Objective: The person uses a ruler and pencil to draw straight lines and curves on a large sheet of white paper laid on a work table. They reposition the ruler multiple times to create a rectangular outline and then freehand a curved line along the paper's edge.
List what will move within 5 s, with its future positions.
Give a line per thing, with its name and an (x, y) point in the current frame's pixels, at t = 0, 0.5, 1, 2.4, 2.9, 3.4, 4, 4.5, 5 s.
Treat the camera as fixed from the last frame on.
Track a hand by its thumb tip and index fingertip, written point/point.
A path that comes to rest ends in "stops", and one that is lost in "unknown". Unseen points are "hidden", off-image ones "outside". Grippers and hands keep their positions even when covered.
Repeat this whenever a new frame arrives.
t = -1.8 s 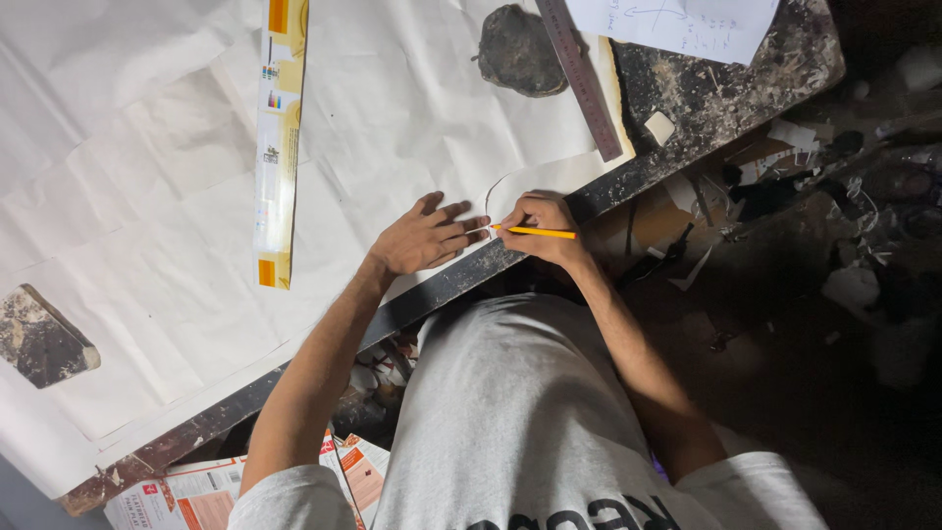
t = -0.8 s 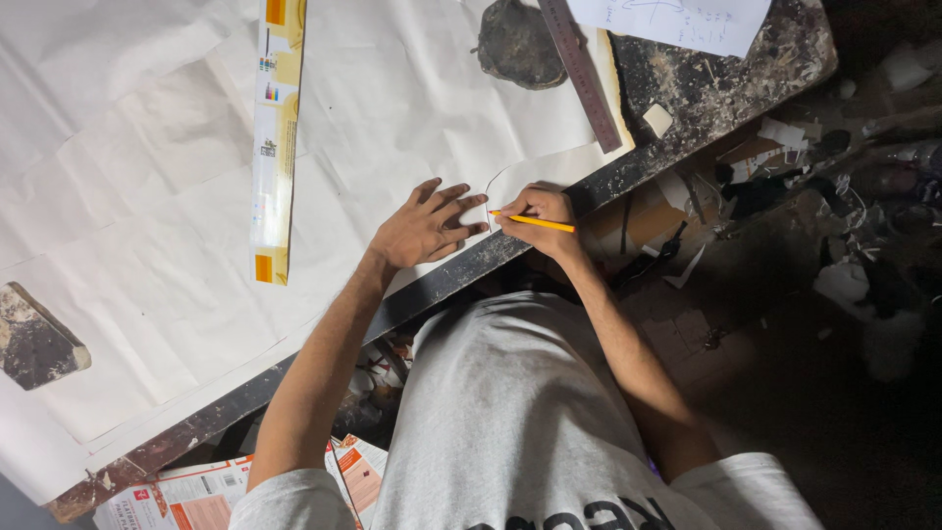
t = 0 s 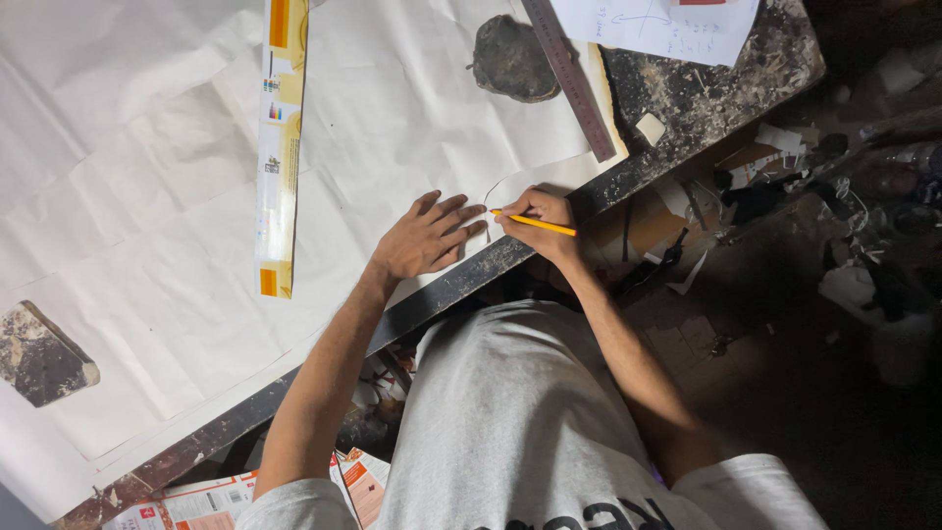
left hand: (465, 249)/(487, 225) (461, 240)/(484, 218) (463, 239)/(481, 206) (474, 203)/(485, 165) (485, 196)/(497, 166) (486, 199)/(504, 167) (485, 199)/(506, 165) (481, 191)/(520, 155) (479, 192)/(521, 152)
right hand: (496, 217)/(504, 214) (493, 207)/(503, 207) (494, 208)/(503, 208) (506, 195)/(515, 191) (503, 203)/(513, 201) (505, 201)/(515, 202) (504, 201)/(514, 200) (515, 193)/(525, 195) (516, 192)/(527, 195)

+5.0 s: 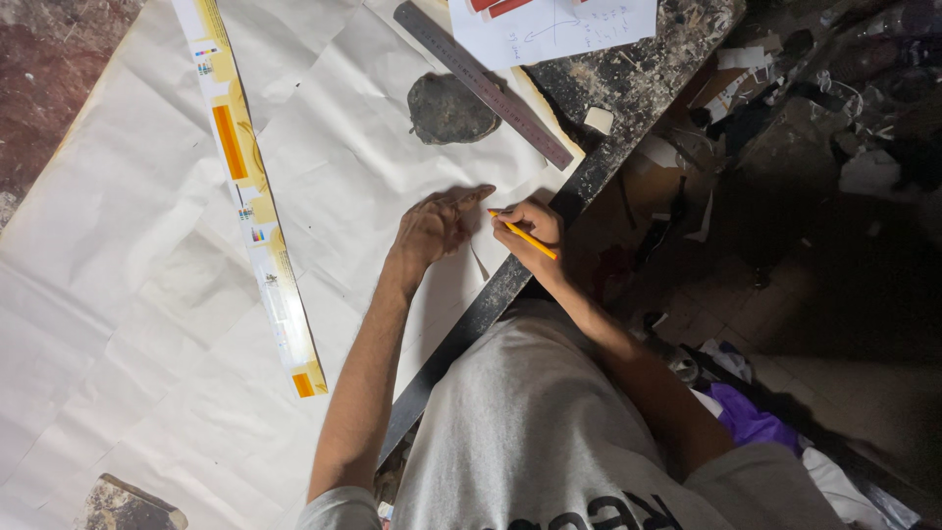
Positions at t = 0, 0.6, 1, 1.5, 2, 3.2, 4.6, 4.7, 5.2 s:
yellow pencil: (524, 236) (527, 234) (533, 228) (533, 227) (535, 226) (551, 217) (559, 214) stops
left hand: (460, 234)/(485, 184) (459, 235)/(488, 183) (469, 211)/(496, 170) (476, 192)/(501, 164) (476, 194)/(500, 166) (498, 191)/(524, 164) (503, 190)/(527, 164) stops
right hand: (494, 222)/(505, 221) (495, 219)/(506, 217) (505, 214)/(516, 213) (505, 212)/(516, 210) (507, 206)/(517, 205) (519, 199)/(533, 196) (530, 194)/(542, 196) stops

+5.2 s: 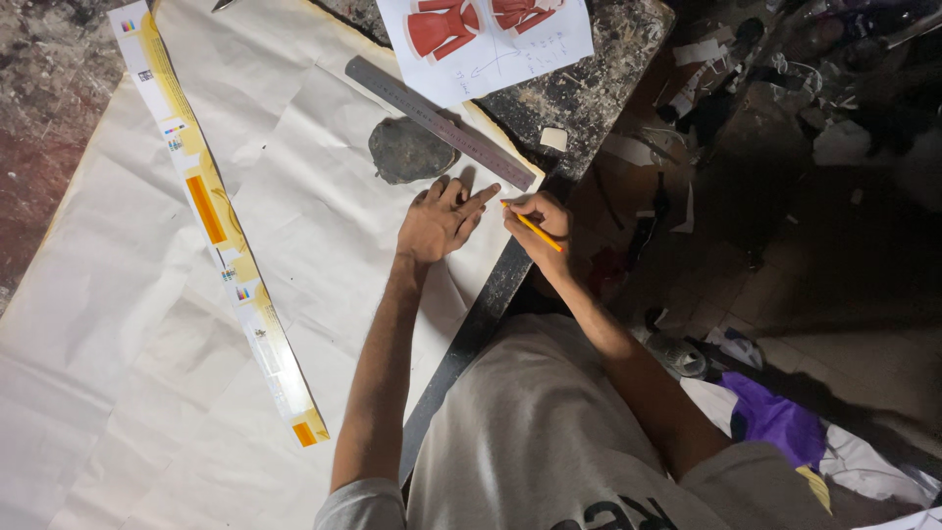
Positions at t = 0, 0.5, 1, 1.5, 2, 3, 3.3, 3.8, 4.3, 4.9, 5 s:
yellow pencil: (533, 227) (531, 229) (550, 217) (545, 216) (545, 215) (561, 40) (553, 127) (590, 156) (547, 154) (547, 169) (547, 170)
steel ruler: (440, 124) (440, 124) (440, 124) (440, 124) (440, 124) (432, 70) (424, 60) stops
small white eraser: (553, 138) (553, 138) (553, 138) (553, 138) (553, 138) (553, 138) (550, 141) (546, 145) (548, 110) stops
left hand: (481, 214)/(497, 186) (482, 213)/(497, 186) (481, 214)/(500, 185) (481, 214)/(502, 182) (481, 215)/(503, 183) (502, 227)/(492, 193) (500, 227)/(492, 196) stops
right hand: (505, 212)/(514, 212) (504, 213)/(513, 215) (517, 201)/(527, 200) (516, 202)/(527, 203) (517, 200)/(526, 201) (526, 61)/(523, 65) (519, 135)/(520, 128) (556, 145)/(550, 124) (528, 146)/(516, 154) (517, 186)/(522, 178) (517, 187)/(523, 178)

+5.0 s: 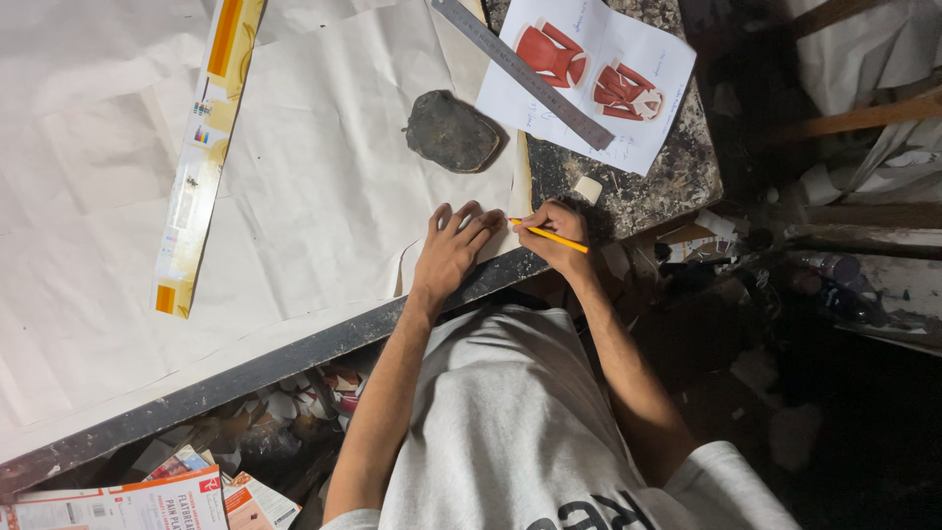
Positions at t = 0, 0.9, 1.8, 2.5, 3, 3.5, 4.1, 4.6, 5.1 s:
yellow pencil: (551, 236) (554, 229) (554, 202) (553, 201) (557, 177) (557, 176) (555, 175) (552, 150) (557, 117)
steel ruler: (523, 72) (523, 72) (523, 72) (523, 72) (523, 72) (523, 72) (523, 72) (518, 72) (526, 33)
white sheet with red dress pictures: (587, 75) (587, 75) (587, 75) (587, 75) (587, 75) (587, 75) (587, 75) (585, 77) (599, 45)
left hand: (479, 245)/(498, 219) (477, 245)/(500, 219) (493, 215)/(500, 193) (491, 218)/(501, 190) (481, 201)/(505, 165) (483, 203)/(506, 169) (487, 203)/(507, 166) (488, 198)/(503, 164) (484, 202)/(500, 161)
right hand: (517, 230)/(527, 228) (522, 225)/(529, 223) (519, 201)/(528, 197) (519, 204)/(527, 201) (526, 174)/(536, 173) (523, 176)/(533, 172) (522, 175)/(531, 173) (535, 134)/(524, 122) (530, 105)/(526, 70)

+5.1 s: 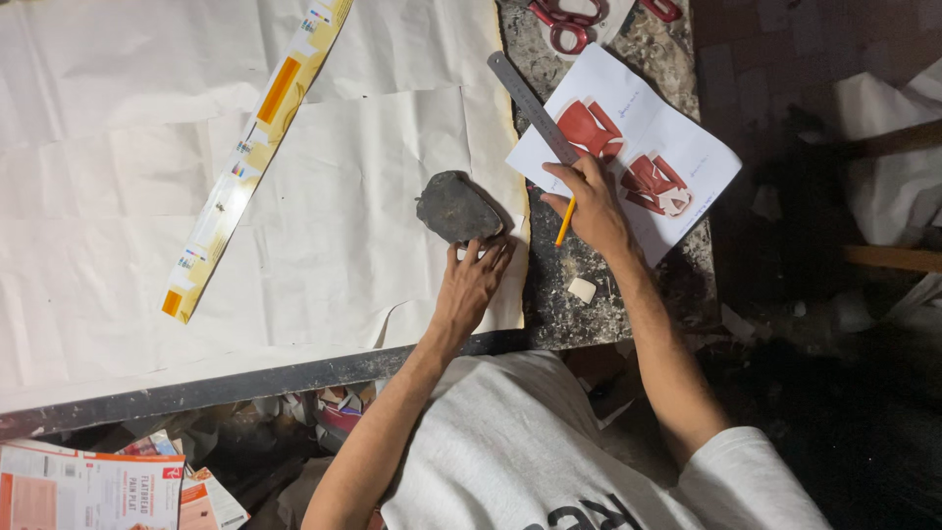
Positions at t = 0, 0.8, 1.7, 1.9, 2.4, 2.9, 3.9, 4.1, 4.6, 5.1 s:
yellow pencil: (568, 215) (563, 239) (563, 240) (563, 244) (558, 195) (557, 191) (557, 185) (544, 181) (534, 173) (533, 175)
left hand: (486, 275)/(508, 241) (492, 271)/(515, 238) (495, 265)/(509, 241) (489, 268)/(509, 240) (496, 277)/(517, 240) (499, 273)/(523, 229) (502, 271)/(525, 230) (504, 269)/(526, 230) (504, 275)/(526, 235) (503, 278)/(529, 239)
right hand: (545, 199)/(546, 168) (532, 231)/(541, 225) (530, 236)/(540, 232) (530, 235)/(538, 231) (531, 214)/(532, 204) (537, 216)/(537, 207) (530, 212)/(530, 202) (524, 206)/(522, 197) (520, 203)/(516, 196) (514, 204)/(512, 197)

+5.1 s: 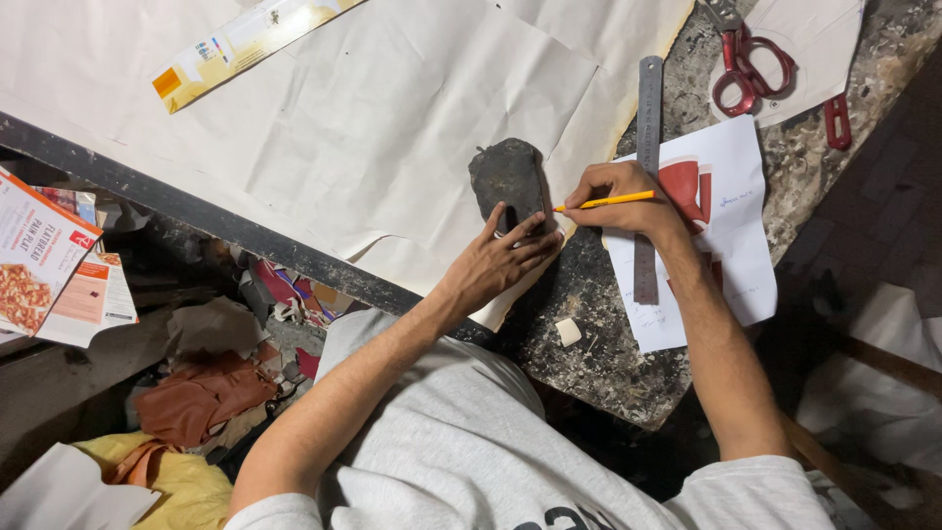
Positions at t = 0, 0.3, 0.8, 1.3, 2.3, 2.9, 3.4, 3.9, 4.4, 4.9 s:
yellow pencil: (606, 200) (606, 196) (600, 184) (599, 186) (600, 179) (601, 177) (613, 164) (604, 163) stops
left hand: (511, 269)/(558, 252) (513, 268)/(558, 249) (511, 268)/(559, 247) (511, 268)/(560, 247) (512, 269)/(559, 251) (513, 267)/(560, 249) (514, 267)/(560, 247) (524, 190)/(556, 157) (533, 176)/(543, 143) (533, 173)/(557, 132)
right hand: (570, 214)/(573, 206) (568, 209)/(573, 201) (561, 196)/(571, 190) (561, 194)/(571, 188) (560, 178)/(571, 174) (562, 171)/(574, 169) (570, 161)/(581, 155) stops

